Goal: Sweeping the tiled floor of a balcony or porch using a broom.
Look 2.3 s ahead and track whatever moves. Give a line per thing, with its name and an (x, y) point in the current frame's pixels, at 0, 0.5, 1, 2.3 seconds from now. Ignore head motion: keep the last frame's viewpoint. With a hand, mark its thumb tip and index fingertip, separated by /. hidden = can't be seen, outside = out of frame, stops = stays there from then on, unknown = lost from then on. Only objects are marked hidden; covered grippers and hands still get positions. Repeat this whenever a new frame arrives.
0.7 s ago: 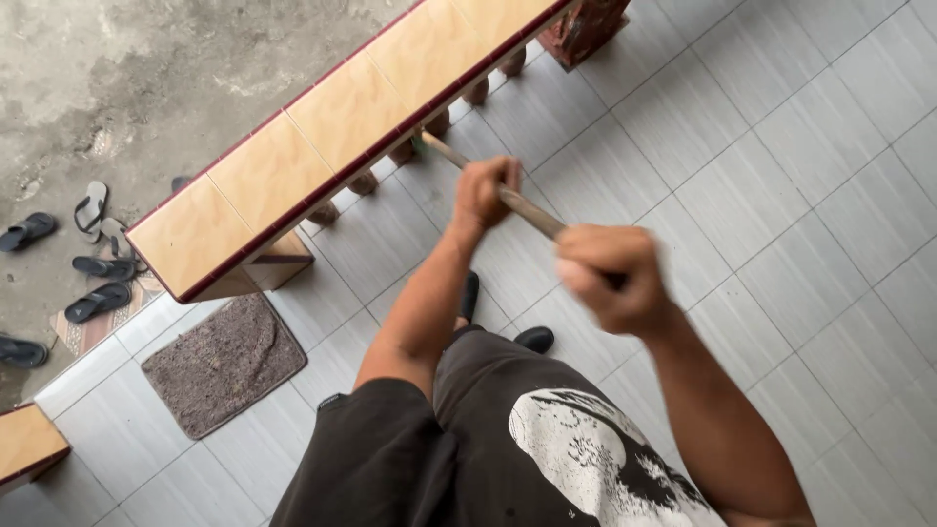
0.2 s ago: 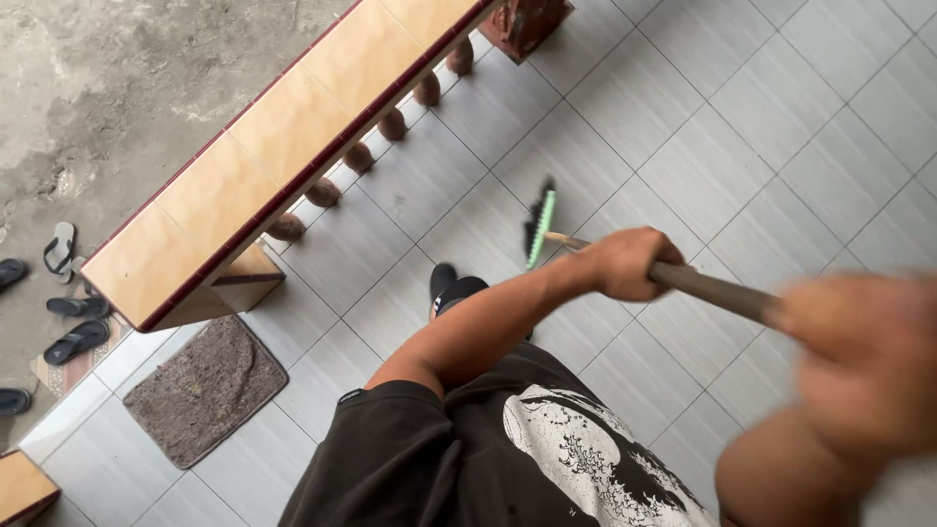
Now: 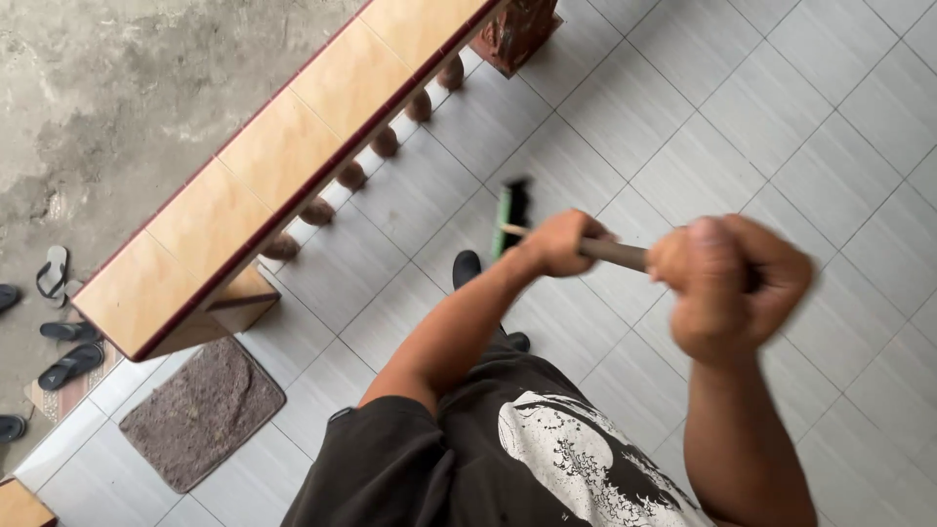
broom with wooden handle and green head: (593, 247) (534, 142) (496, 122) (674, 57)
left hand: (598, 249)/(605, 247) (564, 128)/(551, 163) (516, 101)/(511, 126) (658, 77)/(640, 90)
right hand: (708, 222)/(701, 278) (682, 108)/(691, 156) (599, 140)/(603, 156) (878, 2)/(863, 49)

